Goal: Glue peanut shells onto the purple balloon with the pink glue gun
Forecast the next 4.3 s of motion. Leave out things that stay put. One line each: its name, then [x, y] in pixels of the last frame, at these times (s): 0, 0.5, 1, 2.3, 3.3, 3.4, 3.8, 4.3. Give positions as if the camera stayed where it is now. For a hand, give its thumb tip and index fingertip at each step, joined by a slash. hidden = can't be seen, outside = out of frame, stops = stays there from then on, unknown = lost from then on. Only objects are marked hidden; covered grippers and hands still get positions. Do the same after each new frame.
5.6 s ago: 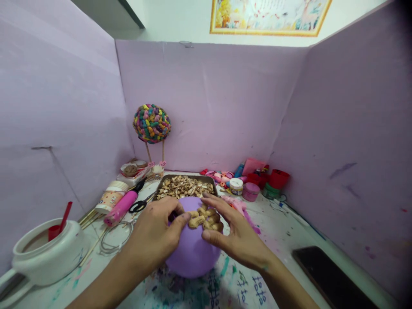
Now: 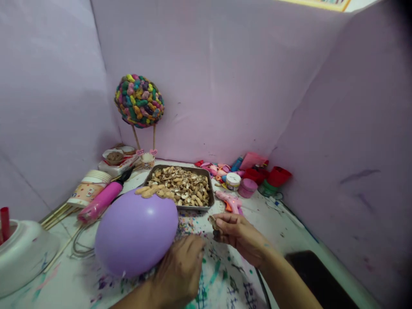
pink glue gun: [230, 203] [230, 203] [230, 203] [226, 219] [240, 240] [238, 242] [233, 243] [233, 243]
peanut shell: [212, 221] [207, 245] [209, 249] [207, 255] [193, 228] [194, 230] stops
left hand: [198, 256]/[209, 247] [207, 246]/[205, 252] [214, 248]/[211, 259] [208, 252]/[207, 262] [190, 233]/[189, 236] [190, 234]/[190, 236] [192, 235]/[191, 238] [194, 235]/[191, 239]
right hand: [214, 221]/[209, 223] [209, 249]/[208, 247] [212, 245]/[207, 247] [208, 243]/[216, 236] [240, 259]/[235, 263] [238, 261]/[234, 266] [232, 263]/[230, 267] [231, 262]/[232, 270]

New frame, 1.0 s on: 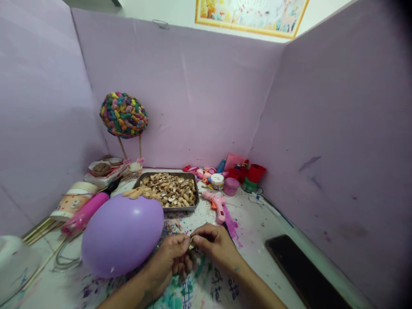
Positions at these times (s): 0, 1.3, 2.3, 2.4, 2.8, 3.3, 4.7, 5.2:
pink glue gun: [216, 203] [207, 213] [221, 231] [219, 232] [214, 234] [214, 234] [216, 231] [216, 231]
peanut shell: [191, 241] [190, 247] [178, 226] stops
left hand: [194, 238]/[194, 250] [190, 243]/[190, 254] [175, 231]/[174, 234] [176, 232]/[175, 234] [177, 232]/[176, 235] stops
right hand: [194, 238]/[190, 240] [190, 236]/[199, 230] [219, 245]/[217, 253] [217, 248]/[216, 256] [211, 251]/[212, 256] [210, 250]/[214, 259] [212, 247]/[215, 255] [212, 247]/[217, 256]

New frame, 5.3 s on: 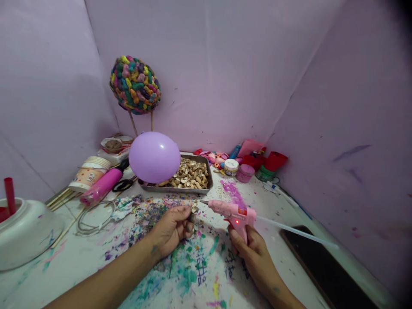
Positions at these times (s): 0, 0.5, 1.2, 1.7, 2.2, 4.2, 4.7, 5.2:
pink glue gun: [234, 215] [230, 220] [231, 220] [230, 220] [230, 220] [237, 191] stops
peanut shell: [194, 208] [195, 210] [193, 206] [193, 204] [192, 203] [186, 199] [117, 138] [99, 139]
left hand: [194, 212]/[190, 216] [195, 210]/[189, 216] [196, 209]/[191, 210] [195, 208]/[191, 206] [194, 207]/[190, 204] [189, 203]/[184, 205] [120, 143]/[119, 141] [106, 145]/[107, 142]

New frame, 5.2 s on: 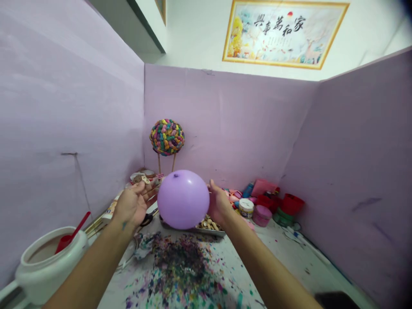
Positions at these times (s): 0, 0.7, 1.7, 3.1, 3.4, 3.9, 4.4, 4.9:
purple balloon: [183, 199] [205, 301] [211, 285] outside [215, 305] [211, 296] [212, 296] [199, 298]
peanut shell: [145, 179] [182, 241] hidden [184, 241] [185, 241] [190, 244] [206, 265] [192, 238]
left hand: [148, 185]/[150, 182] [183, 241]/[182, 241] unknown
right hand: [208, 180]/[198, 187] [229, 250]/[234, 233] [232, 284]/[229, 229] outside/[219, 233] outside/[217, 233] outside/[223, 234] outside/[219, 237] [222, 280]/[219, 235]

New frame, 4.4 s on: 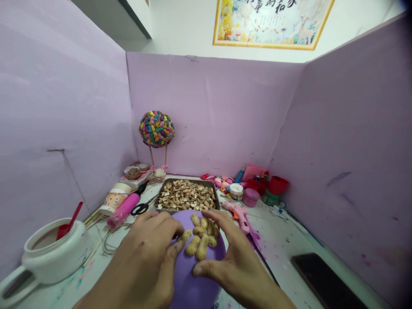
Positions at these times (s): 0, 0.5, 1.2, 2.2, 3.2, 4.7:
purple balloon: [193, 259] [183, 263] [186, 262] [189, 260] [197, 259] [192, 259]
peanut shell: [186, 235] [176, 216] [175, 234] [189, 228] [194, 226] [194, 230]
left hand: [179, 240]/[185, 247] [174, 220]/[176, 226] [166, 249]/[179, 256] [187, 215]/[187, 209] [194, 226]/[192, 214] [189, 217]/[196, 214]
right hand: [190, 272]/[201, 214] [203, 248]/[202, 214] [197, 248]/[194, 224] [209, 227]/[201, 231] [204, 231]/[198, 237] [217, 237]/[215, 232]

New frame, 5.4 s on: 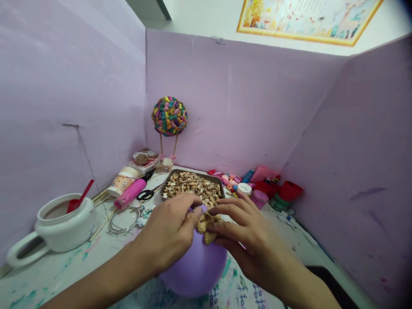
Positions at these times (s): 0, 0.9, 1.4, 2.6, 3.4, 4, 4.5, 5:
purple balloon: [193, 255] [199, 256] [193, 257] [209, 225] [205, 230] [196, 230] [195, 239] [195, 240]
peanut shell: [202, 225] [194, 228] [193, 231] [204, 222] [205, 219] [200, 224] [197, 230] [194, 227]
left hand: [200, 207]/[206, 206] [205, 233]/[201, 228] [194, 215]/[193, 205] [194, 228]/[211, 229] [196, 220]/[208, 220] unknown
right hand: [220, 232]/[208, 238] [212, 254]/[218, 239] [207, 252]/[209, 212] [215, 231]/[230, 204] [217, 227]/[228, 200] [215, 232]/[225, 201] [211, 240]/[220, 205] [207, 238]/[217, 207]

